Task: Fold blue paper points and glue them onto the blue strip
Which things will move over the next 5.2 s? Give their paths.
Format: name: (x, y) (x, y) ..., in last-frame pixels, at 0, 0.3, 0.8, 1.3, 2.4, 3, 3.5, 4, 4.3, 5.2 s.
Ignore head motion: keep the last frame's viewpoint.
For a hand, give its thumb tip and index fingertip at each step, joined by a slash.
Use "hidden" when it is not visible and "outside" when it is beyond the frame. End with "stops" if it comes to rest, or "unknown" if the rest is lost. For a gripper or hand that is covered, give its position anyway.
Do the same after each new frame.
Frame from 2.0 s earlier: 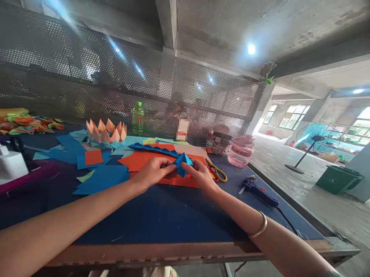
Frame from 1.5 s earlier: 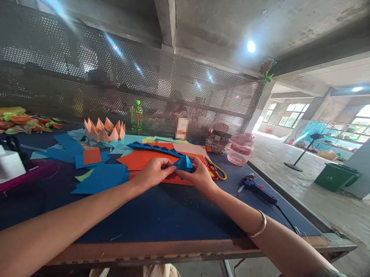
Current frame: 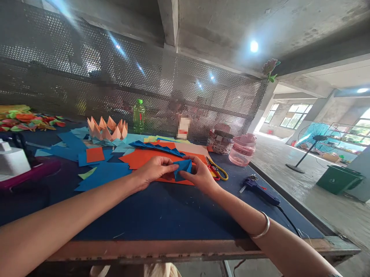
small folded blue paper piece: (183, 168) (184, 168) (181, 163) (182, 161) (182, 160) (183, 159) (183, 159) (182, 161) (183, 160) (184, 158)
left hand: (183, 166)/(175, 172) (184, 170)/(179, 174) (183, 164)/(179, 166) (183, 172)/(182, 171) (183, 168)/(181, 169) (182, 166)/(181, 170) (180, 165)/(180, 169) (179, 164)/(180, 170) (180, 164)/(181, 169) (181, 159)/(179, 165)
right hand: (180, 173)/(183, 159) (180, 171)/(184, 159) (186, 164)/(188, 156) (188, 164)/(191, 156) (182, 171)/(181, 170) (183, 169)/(181, 167) (184, 169)/(179, 169) (183, 171)/(177, 171) (184, 171)/(178, 174) (185, 161)/(186, 161)

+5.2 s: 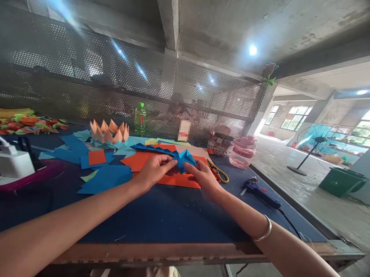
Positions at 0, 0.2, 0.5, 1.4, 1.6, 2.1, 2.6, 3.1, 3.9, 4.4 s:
left hand: (182, 161)/(180, 167) (183, 164)/(181, 171) (183, 165)/(182, 173) (181, 165)/(179, 171) (180, 165)/(179, 172) (180, 160)/(177, 167) (184, 169)/(183, 170) (183, 171)/(181, 172) (183, 172)/(182, 171) (182, 169)/(181, 171)
right hand: (186, 163)/(186, 163) (182, 169)/(182, 171) (182, 170)/(184, 173) (182, 172)/(183, 175) (182, 172)/(183, 176) (185, 167)/(185, 165) (188, 166)/(191, 157) (189, 167)/(185, 160) (187, 169)/(185, 169) (186, 171)/(182, 168)

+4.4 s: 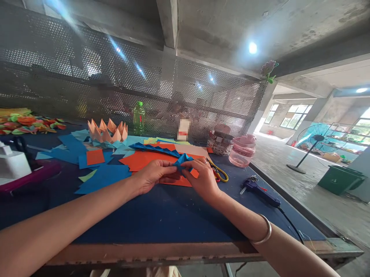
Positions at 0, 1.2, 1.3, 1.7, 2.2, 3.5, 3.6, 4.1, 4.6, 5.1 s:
right hand: (185, 171)/(181, 167) (185, 172)/(179, 171) (185, 172)/(179, 171) (184, 173)/(179, 173) (187, 163)/(193, 153) (182, 168)/(180, 168) stops

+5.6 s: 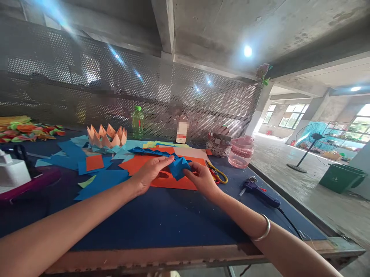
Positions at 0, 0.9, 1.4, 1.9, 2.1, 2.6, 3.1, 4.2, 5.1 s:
left hand: (176, 158)/(178, 165) (177, 167)/(176, 166) (176, 162)/(176, 164) (175, 164)/(175, 166) (175, 165)/(175, 166) (176, 169)/(175, 170) (173, 164)/(173, 167) (172, 169)/(178, 166) (176, 168)/(173, 172)
right hand: (183, 170)/(182, 171) (183, 170)/(182, 173) (184, 170)/(182, 172) (183, 170)/(184, 175) (184, 170)/(184, 175) (183, 171)/(183, 175) (187, 164)/(184, 164) (181, 177)/(183, 167) (183, 168)/(189, 174)

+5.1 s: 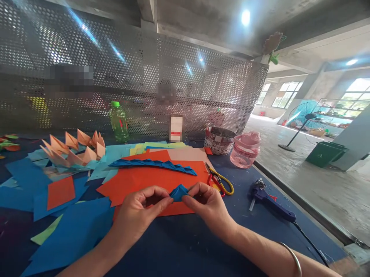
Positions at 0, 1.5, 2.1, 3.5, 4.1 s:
left hand: (173, 197)/(170, 200) (174, 200)/(171, 192) (176, 202)/(175, 205) (177, 201)/(174, 207) (176, 201)/(170, 211)
right hand: (183, 198)/(190, 203) (187, 195)/(194, 196) (188, 195)/(195, 197) (181, 205)/(186, 196) (182, 202)/(185, 196)

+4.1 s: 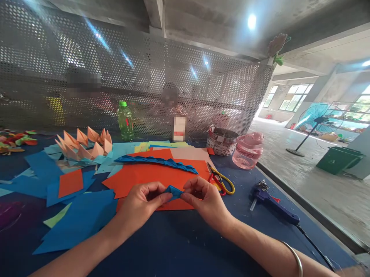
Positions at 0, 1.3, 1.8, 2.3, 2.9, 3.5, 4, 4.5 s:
left hand: (176, 194)/(170, 204) (172, 191)/(165, 199) (176, 199)/(175, 198) (175, 196)/(171, 201) (176, 198)/(176, 188) (177, 200)/(179, 196) stops
right hand: (181, 196)/(185, 190) (189, 185)/(184, 186) (182, 195)/(183, 198) (184, 194)/(182, 193) (185, 195)/(184, 191) (185, 196)/(183, 191) (184, 197)/(182, 192) (185, 196)/(184, 194)

